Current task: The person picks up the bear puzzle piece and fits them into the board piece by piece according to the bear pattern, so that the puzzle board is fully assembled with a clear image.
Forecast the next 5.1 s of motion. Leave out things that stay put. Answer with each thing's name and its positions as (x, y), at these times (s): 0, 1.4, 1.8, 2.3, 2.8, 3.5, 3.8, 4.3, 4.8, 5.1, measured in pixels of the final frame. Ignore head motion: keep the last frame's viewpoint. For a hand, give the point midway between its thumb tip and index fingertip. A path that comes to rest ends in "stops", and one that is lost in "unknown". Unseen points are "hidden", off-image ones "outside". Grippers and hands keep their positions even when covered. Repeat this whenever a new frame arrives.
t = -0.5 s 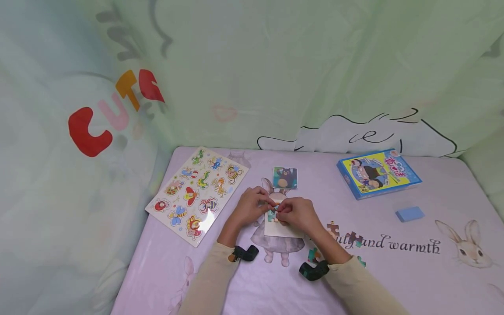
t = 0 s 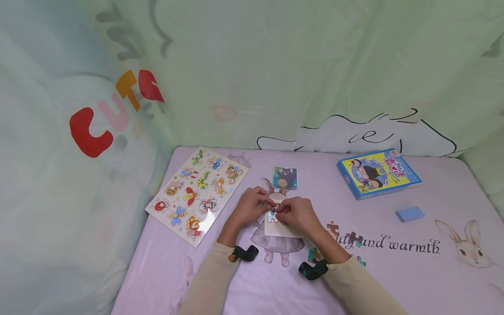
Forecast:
right hand: (288, 214) (289, 214) (289, 216) (287, 214) (287, 213) (288, 213) (298, 211) (327, 217) (343, 226) (343, 228)

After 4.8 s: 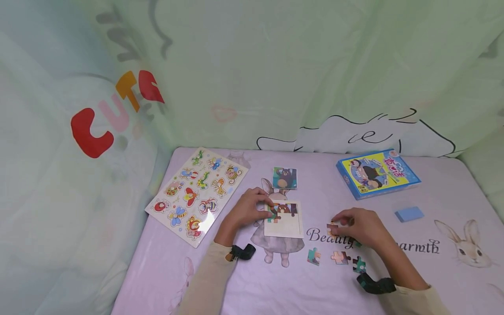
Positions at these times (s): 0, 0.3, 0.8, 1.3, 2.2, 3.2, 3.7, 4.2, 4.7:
brown bear puzzle center piece: (332, 228) (333, 228) (333, 227) (332, 228) (300, 222) (282, 219) stops
right hand: (342, 226) (342, 228) (342, 229) (342, 226) (311, 211) (296, 213) stops

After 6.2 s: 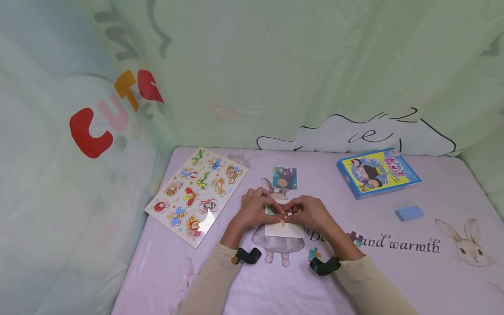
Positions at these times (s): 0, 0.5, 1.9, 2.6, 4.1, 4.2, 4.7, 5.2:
dark brown and green puzzle edge piece: (356, 237) (356, 237) (356, 238) (355, 237) (334, 230) (331, 229) (311, 222) (296, 218)
right hand: (297, 214) (300, 212) (363, 232) (363, 237) (343, 225) (340, 224) (324, 219) (312, 214)

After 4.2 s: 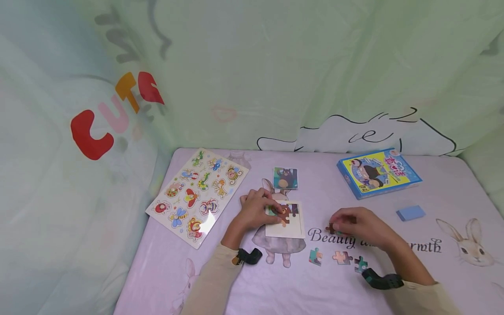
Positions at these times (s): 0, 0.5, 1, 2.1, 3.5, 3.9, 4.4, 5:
dark brown and green puzzle edge piece: (332, 229) (311, 223) (297, 219) stops
right hand: (341, 224) (325, 219) (313, 215) (309, 212) stops

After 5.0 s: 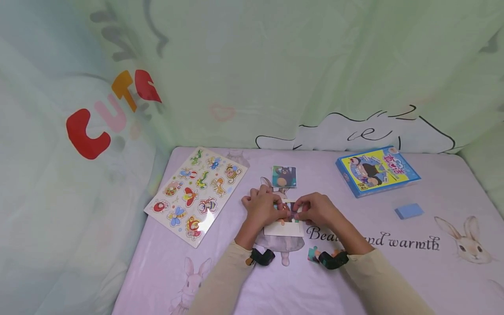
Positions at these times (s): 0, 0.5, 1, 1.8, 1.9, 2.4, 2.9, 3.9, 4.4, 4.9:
teal and orange puzzle corner piece: (314, 255) (314, 255) (314, 255) (314, 255) (314, 255) (313, 254) (305, 246) (275, 224) stops
left hand: (296, 212) (288, 209) stops
right hand: (305, 213) (305, 213) (315, 229) (322, 253) (322, 253) (323, 250) (318, 243) (289, 219) stops

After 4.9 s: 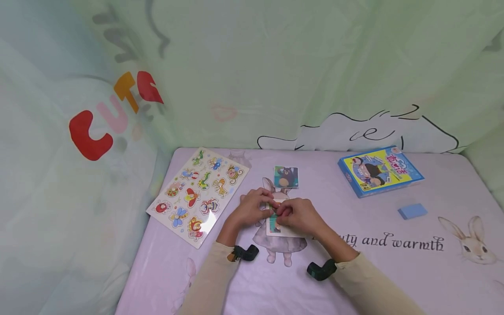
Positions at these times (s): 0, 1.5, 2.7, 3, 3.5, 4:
right hand: (289, 218) (291, 221) (292, 224) (302, 220) (330, 234) (343, 248)

